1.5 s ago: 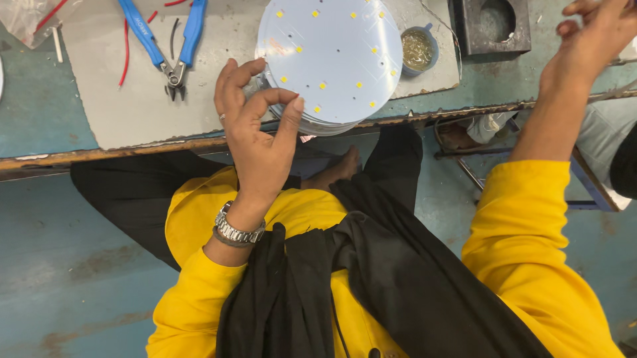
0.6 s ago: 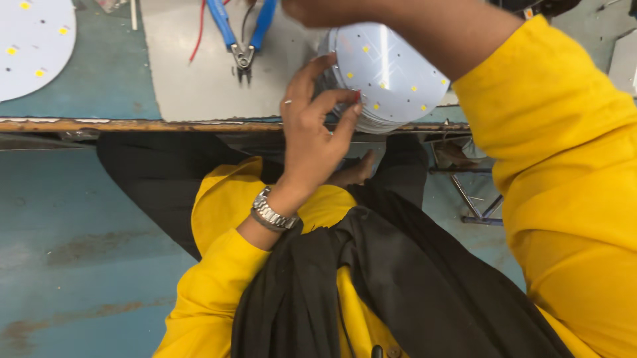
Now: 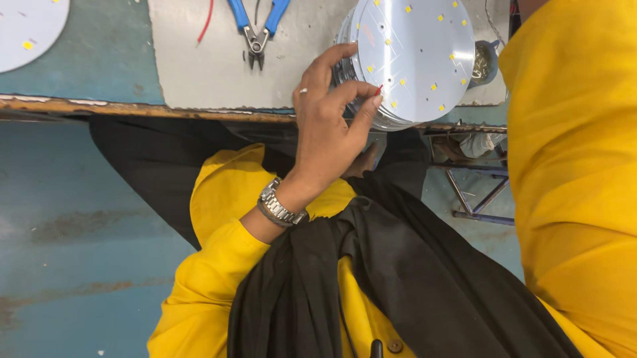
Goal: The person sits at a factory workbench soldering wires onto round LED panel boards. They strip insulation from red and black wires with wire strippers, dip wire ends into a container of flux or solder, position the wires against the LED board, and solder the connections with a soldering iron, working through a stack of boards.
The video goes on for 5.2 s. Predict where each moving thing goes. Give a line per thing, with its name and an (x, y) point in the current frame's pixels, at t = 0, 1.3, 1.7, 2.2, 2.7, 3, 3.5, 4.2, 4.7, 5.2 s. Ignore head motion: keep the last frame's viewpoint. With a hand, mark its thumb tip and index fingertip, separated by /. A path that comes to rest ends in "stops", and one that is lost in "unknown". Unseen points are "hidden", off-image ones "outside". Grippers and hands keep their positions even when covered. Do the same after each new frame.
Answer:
green-handled wire stripper: hidden (444, 34) (422, 85) (428, 86) (411, 90) (414, 89) (419, 92) (418, 92) (419, 91) (414, 73)
short red wire: (379, 91) (355, 79) (362, 83) (362, 73) (357, 79) (360, 80) (362, 83) (360, 82) (360, 82) (356, 76)
left hand: (378, 104)/(372, 97) (351, 88)/(357, 91) (358, 90)/(365, 87) (360, 81)/(365, 81) (358, 84)/(362, 86) (360, 85)/(364, 87) (362, 89)/(367, 89) (360, 88)/(364, 88) (359, 89)/(364, 89) (356, 84)/(359, 89)
right hand: (380, 52)/(364, 36) (466, 73)/(432, 40) (453, 105)/(411, 92) (451, 115)/(416, 85) (432, 122)/(407, 73) (431, 122)/(403, 73) (433, 122)/(403, 74) (438, 122)/(405, 82) (439, 119)/(415, 82) (434, 101)/(413, 66)

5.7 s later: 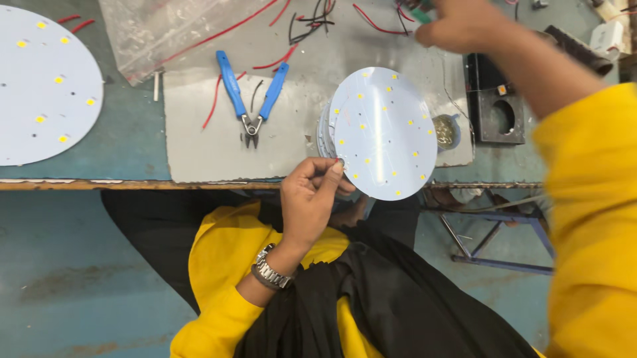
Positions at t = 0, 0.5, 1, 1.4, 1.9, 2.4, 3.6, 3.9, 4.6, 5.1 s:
green-handled wire stripper: (418, 10) (389, 14) stops
round white LED board: (383, 133) (379, 125) (367, 122) (368, 126) (372, 125) (377, 128) (380, 120) stops
small blue flux cup: (445, 131) (445, 131) (445, 131) (445, 131) (445, 131) (445, 131) (480, 116) (447, 116) (390, 113) (386, 114)
short red wire: (341, 162) (330, 151) (319, 153) (321, 151) (321, 155) (324, 155) (326, 151) (332, 148) (337, 145) (337, 143)
left hand: (339, 167)/(341, 168) (330, 157)/(331, 158) (316, 157)/(318, 158) (317, 157)/(319, 154) (317, 155)/(319, 157) (315, 155)/(319, 159) (318, 146)/(322, 152) (324, 146)/(331, 149) (329, 145)/(332, 154) (329, 143)/(333, 148)
right hand: (417, 41)/(419, 9) (390, 62)/(405, 44) (367, 130)/(366, 105) (368, 128)/(367, 103) (366, 132)/(364, 103) (445, 110)/(460, 85) (446, 132)/(535, 99) (430, 138)/(529, 85) (382, 131)/(464, 63) (376, 132)/(454, 64)

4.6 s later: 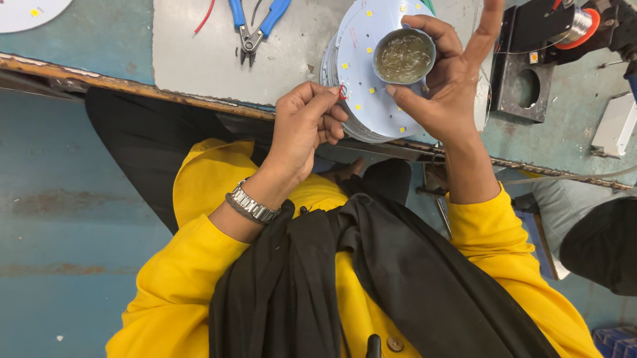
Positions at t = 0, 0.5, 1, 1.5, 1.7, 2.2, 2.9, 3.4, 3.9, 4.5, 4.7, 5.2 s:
small blue flux cup: (404, 57) (399, 58) (391, 63) (369, 77) (370, 85) (369, 94) (369, 88) (369, 81) (367, 93) (381, 67) (385, 81) (383, 79)
short red wire: (341, 92) (342, 89) (341, 92) (345, 101) (346, 103) (344, 108) (342, 106) (341, 106) (339, 107) (340, 104) (341, 106) (353, 106)
left hand: (333, 90)/(335, 100) (334, 87)/(337, 94) (334, 92)/(337, 101) (340, 100)/(338, 109) (343, 101)/(337, 111) (342, 106)/(338, 114) (341, 106)/(337, 112) (337, 106)/(339, 109) (337, 105)/(334, 114) (334, 107)/(339, 110) (338, 111)/(340, 110) (351, 110)/(347, 106)
right hand: (392, 84)/(497, 5) (385, 85)/(486, 6) (381, 94)/(468, 6) (365, 103)/(416, 46) (365, 105)/(414, 63) (359, 111)/(412, 83) (357, 107)/(410, 76) (358, 107)/(418, 68) (355, 111)/(409, 82) (373, 103)/(450, 5) (382, 116)/(453, 1) (381, 116)/outside

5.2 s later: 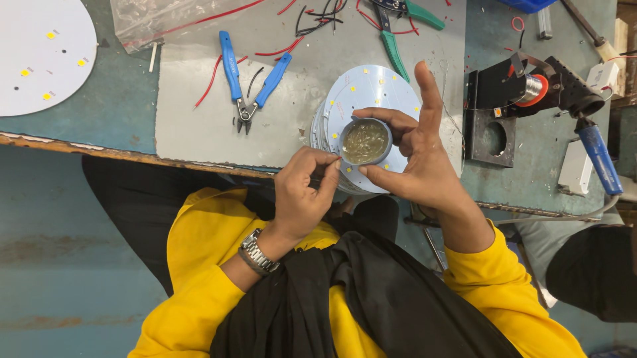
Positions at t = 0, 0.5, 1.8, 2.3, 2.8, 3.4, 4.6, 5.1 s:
small blue flux cup: (365, 141) (367, 137) (366, 144) (365, 148) (367, 151) (444, 104) (442, 112) (442, 112)
short red wire: (338, 159) (340, 159) (339, 157) (337, 157) (335, 156) (334, 150) (317, 160) (316, 160)
left hand: (337, 163)/(333, 159) (339, 164)/(333, 162) (338, 161)/(331, 163) (336, 159)/(329, 163) (334, 157)/(329, 161) (334, 152)/(327, 156) (315, 159)/(312, 165) (311, 159)/(308, 166)
right hand: (365, 169)/(426, 72) (364, 163)/(431, 69) (367, 164)/(424, 90) (368, 166)/(422, 94) (368, 169)/(422, 97) (432, 123)/(505, 85) (360, 162)/(367, 142) (359, 165)/(363, 142)

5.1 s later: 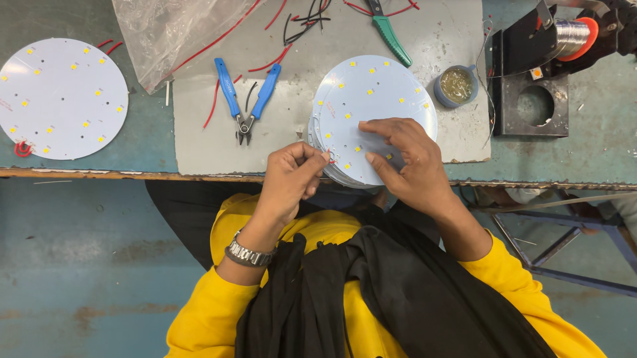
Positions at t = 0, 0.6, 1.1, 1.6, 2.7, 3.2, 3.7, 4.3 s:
blue soldering iron: hidden hidden hidden hidden hidden (549, 148) (462, 134) (452, 141)
right hand: (370, 157)/(369, 133) (364, 177)/(361, 130) (367, 180)/(368, 110) (583, 125)/(607, 108) unknown

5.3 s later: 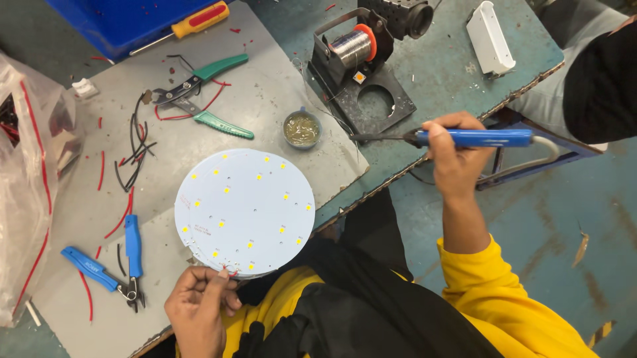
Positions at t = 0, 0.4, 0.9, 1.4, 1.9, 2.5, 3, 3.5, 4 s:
blue soldering iron: (453, 138) (425, 111) (423, 108) (373, 160) (326, 184) (328, 183) (325, 184) (331, 179) (338, 171)
short red wire: (229, 271) (231, 271) (233, 269) (251, 247) stops
left hand: (223, 273)/(222, 276) (223, 272)/(223, 276) (225, 269)/(225, 274) (240, 250)/(239, 257) stops
right hand: (436, 126)/(433, 127) (406, 102)/(402, 106) (411, 100)/(406, 104) (369, 155)/(370, 147) (301, 195)/(304, 190) (302, 190)/(303, 183) (300, 194)/(305, 189) (306, 185)/(310, 182) (313, 175)/(317, 174)

